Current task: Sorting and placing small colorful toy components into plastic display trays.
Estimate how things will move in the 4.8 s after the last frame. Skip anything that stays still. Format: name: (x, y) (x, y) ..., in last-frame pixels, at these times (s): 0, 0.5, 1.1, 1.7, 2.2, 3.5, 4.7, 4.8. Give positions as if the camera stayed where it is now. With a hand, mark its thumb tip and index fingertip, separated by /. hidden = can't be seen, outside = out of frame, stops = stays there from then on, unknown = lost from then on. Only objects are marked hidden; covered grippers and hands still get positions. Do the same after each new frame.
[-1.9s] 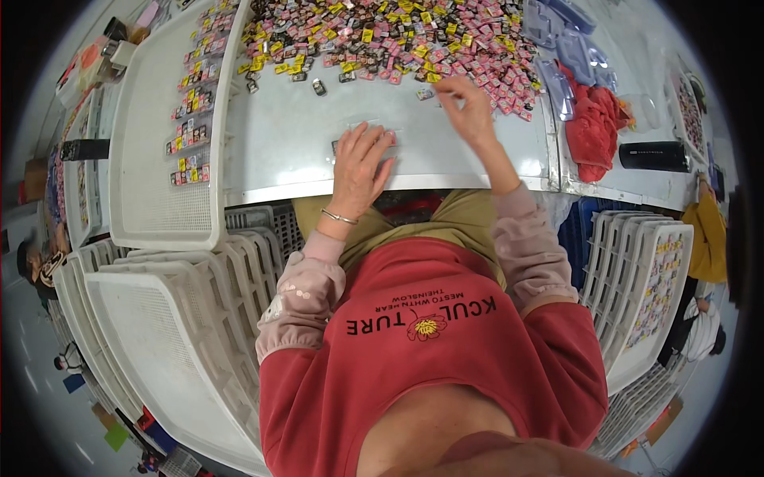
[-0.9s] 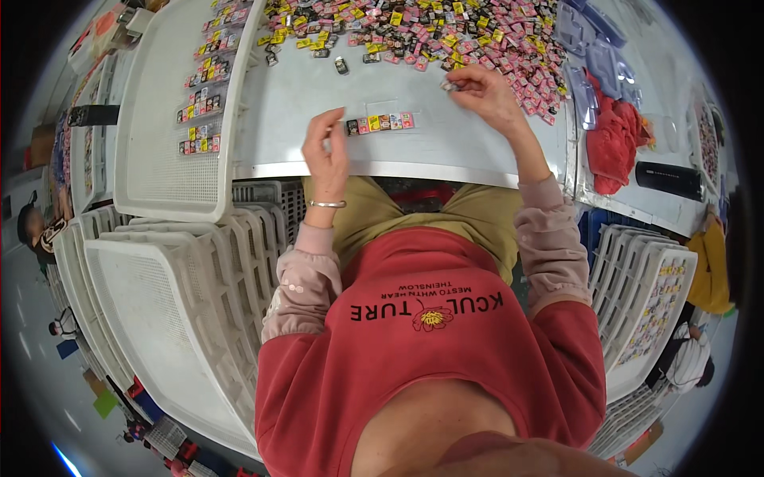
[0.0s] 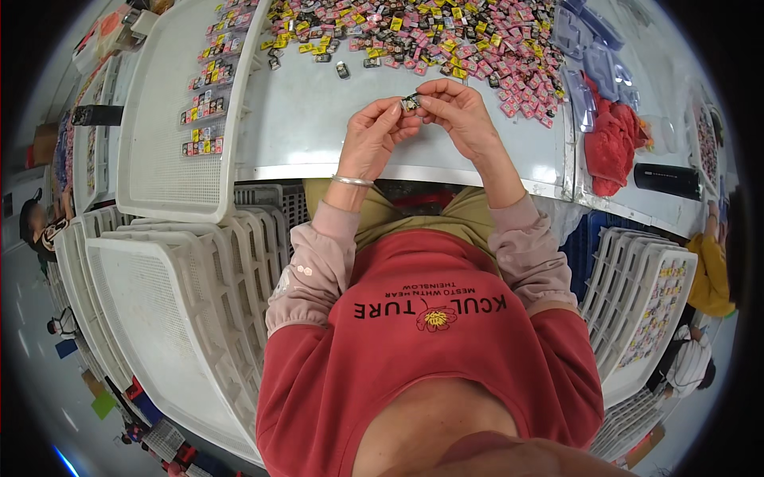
clear plastic display tray: (381, 124) (381, 124) (386, 124) (387, 125) (395, 123) (393, 130) (399, 127) (400, 128)
black toy piece: (411, 104) (419, 102) (416, 126) (428, 124) stops
lavender toy piece: (448, 90) (448, 90) (448, 90) (448, 90) (448, 90) (448, 90) (399, 115) (398, 116)
pink and black toy piece: hidden hidden hidden hidden (453, 66) (385, 117) hidden hidden
left hand: (395, 105)/(406, 99) (375, 116)/(373, 103) (405, 150)/(412, 128) (364, 139)/(357, 116) (376, 147)/(365, 123) (390, 146)/(385, 128) (398, 144)/(397, 122) (398, 145)/(397, 122)
right hand: (426, 99)/(419, 89) (426, 96)/(422, 88) (425, 127)/(418, 120) (452, 73)/(453, 60) (453, 74)/(453, 67) (401, 125)/(388, 119) (399, 108)/(401, 104) (398, 107)/(401, 105)

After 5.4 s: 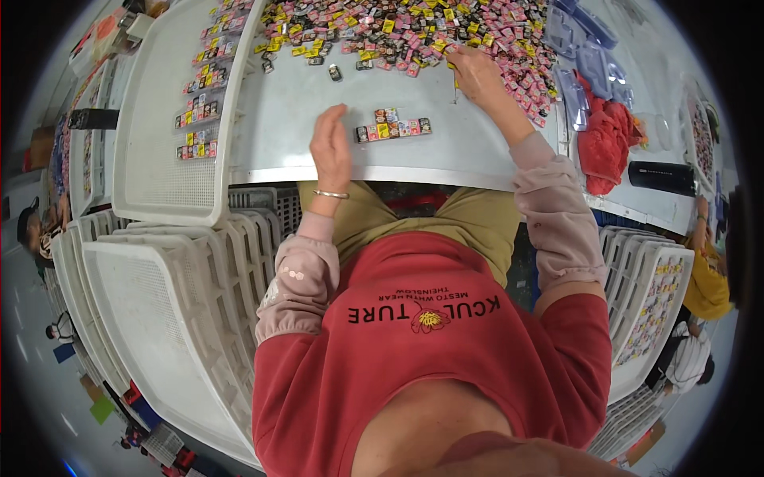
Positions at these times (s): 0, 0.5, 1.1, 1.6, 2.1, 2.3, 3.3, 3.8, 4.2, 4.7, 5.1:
yellow toy piece: (451, 61) (409, 99) (406, 103) (416, 94) (396, 97) (392, 88) (394, 116) (399, 113) (403, 112) (398, 114) (397, 113)
left hand: (341, 125)/(345, 108) (393, 91)/(403, 88) (393, 101)/(395, 91) (365, 104)/(366, 96) (386, 91)/(389, 84) (387, 82)/(389, 75) (396, 151)/(397, 124) stops
right hand: (459, 64)/(449, 58) (418, 95)/(412, 86) (412, 111)/(404, 90) (418, 101)/(413, 85) (404, 107)/(396, 91) (397, 89)/(391, 74) (405, 118)/(400, 113) (409, 117)/(405, 110) (407, 115)/(400, 107) (412, 126)/(405, 120) (406, 119)/(401, 108)

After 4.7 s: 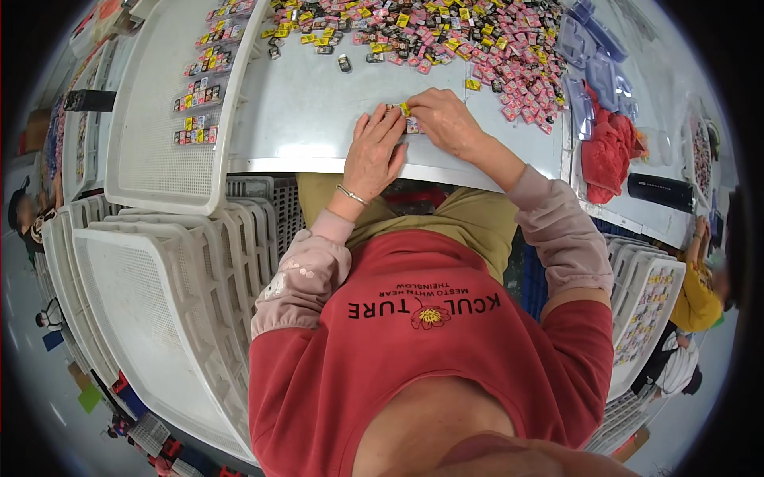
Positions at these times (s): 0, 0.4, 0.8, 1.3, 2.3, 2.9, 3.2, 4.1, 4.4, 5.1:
clear plastic display tray: (406, 124) (405, 122) (404, 123) (404, 122) (394, 122) (250, 111) (184, 137) (192, 132) stops
black toy piece: (432, 123) (432, 123) (432, 123) (432, 123) (427, 130) (283, 114) (211, 125) (209, 134) stops
lavender toy piece: hidden hidden hidden hidden (396, 112) (248, 96) hidden hidden hidden hidden
pink and black toy piece: hidden hidden hidden hidden (385, 109) (239, 97) hidden hidden hidden hidden
yellow toy piece: (406, 109) (404, 108) (411, 102) (408, 109) (406, 112) (264, 91) (194, 118) stops
left hand: (401, 146)/(404, 120) (400, 146)/(403, 118) (400, 145)/(402, 120) (395, 144)/(398, 118) (345, 123)/(346, 116) (224, 117)/(226, 107) (169, 142)/(167, 137) (165, 128)/(143, 134) (244, 101)/(241, 87) (335, 122)/(340, 112)
right hand: (418, 122)/(412, 115) (413, 114)/(408, 103) (413, 110)/(407, 99) (431, 90)/(425, 88) (416, 134)/(404, 94) (265, 97)/(258, 81) (222, 110)/(220, 90) (570, 100)/(576, 98) (564, 105)/(567, 104) (576, 102)/(574, 105)

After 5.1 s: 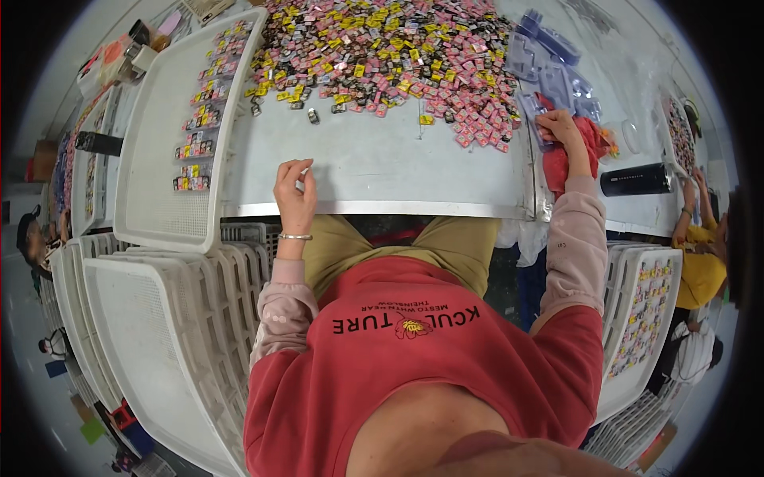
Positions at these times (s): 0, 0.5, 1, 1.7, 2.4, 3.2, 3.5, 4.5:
clear plastic display tray: (543, 124) (577, 116) (353, 149) (346, 160) (346, 160) (346, 160) (346, 162) (346, 167)
black toy piece: (313, 116) (313, 116) (313, 114) (324, 133) (344, 137) (331, 138) (335, 146) (330, 167)
left hand: (309, 170)/(312, 160) (324, 174)/(326, 164) (312, 124)/(301, 115) (332, 137)/(316, 120) (338, 146)/(335, 135) (322, 136)/(322, 127) (326, 141)/(322, 128) (324, 163)/(324, 161)
right hand: (537, 117)/(535, 122) (567, 104)/(568, 102) (367, 170)/(364, 161) (358, 141)/(353, 119) (352, 131)/(345, 126) (346, 137)/(336, 123) (341, 150)/(330, 136) (342, 164)/(335, 159)

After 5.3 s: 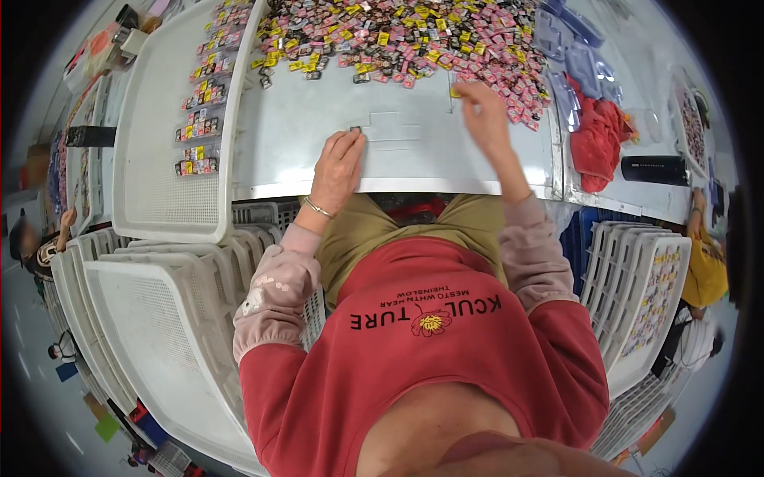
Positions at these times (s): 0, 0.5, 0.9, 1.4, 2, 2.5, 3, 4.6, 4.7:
yellow toy piece: (455, 92) (449, 91) (396, 116) (382, 117) (373, 125) (365, 132) stops
pink toy piece: hidden hidden hidden hidden hidden (399, 77) (408, 99) (376, 131) (376, 131)
left hand: (354, 155)/(363, 136) (327, 155)/(329, 138) (359, 156)/(368, 135) (358, 159)/(365, 135) (355, 156)/(364, 133) (352, 158)/(365, 134) (353, 159)/(366, 136) (357, 161)/(375, 132) (356, 160)/(374, 131)
right hand: (462, 101)/(449, 88) (451, 97)/(447, 81) (402, 115)/(394, 113) (389, 111)/(385, 110) (372, 125)/(369, 122) (409, 87)/(408, 76) (407, 105)/(404, 91) (440, 88)/(426, 75) (439, 91)/(426, 77)

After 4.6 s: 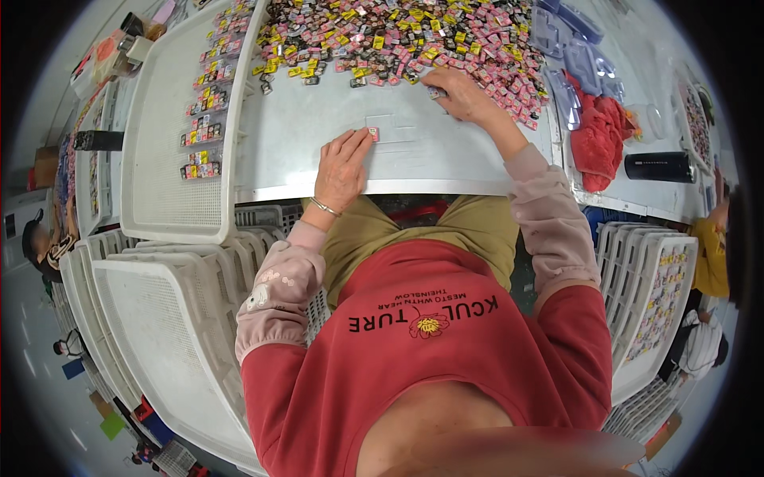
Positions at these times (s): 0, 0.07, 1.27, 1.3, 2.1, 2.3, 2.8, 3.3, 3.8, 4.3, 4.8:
lavender toy piece: (425, 74) (426, 75) (382, 134) stops
pink toy piece: hidden hidden (461, 112) (464, 112) (437, 116) (436, 116) (447, 105) stops
left hand: (356, 165)/(373, 136) (355, 164)/(372, 134) (328, 153)/(340, 125) (321, 149)/(331, 121) (382, 153)/(384, 134) (381, 153)/(382, 133) (374, 151)/(378, 133) (352, 161)/(352, 140) (347, 157)/(346, 134) stops
right hand: (438, 90)/(423, 78) (436, 93)/(423, 79) (461, 113)/(454, 100) (468, 111)/(461, 98) (447, 123)/(434, 105) (443, 119)/(432, 105) (446, 103)/(445, 82) (421, 64)/(418, 50) outside (465, 17)/(457, 13) (426, 13)/(415, 2)

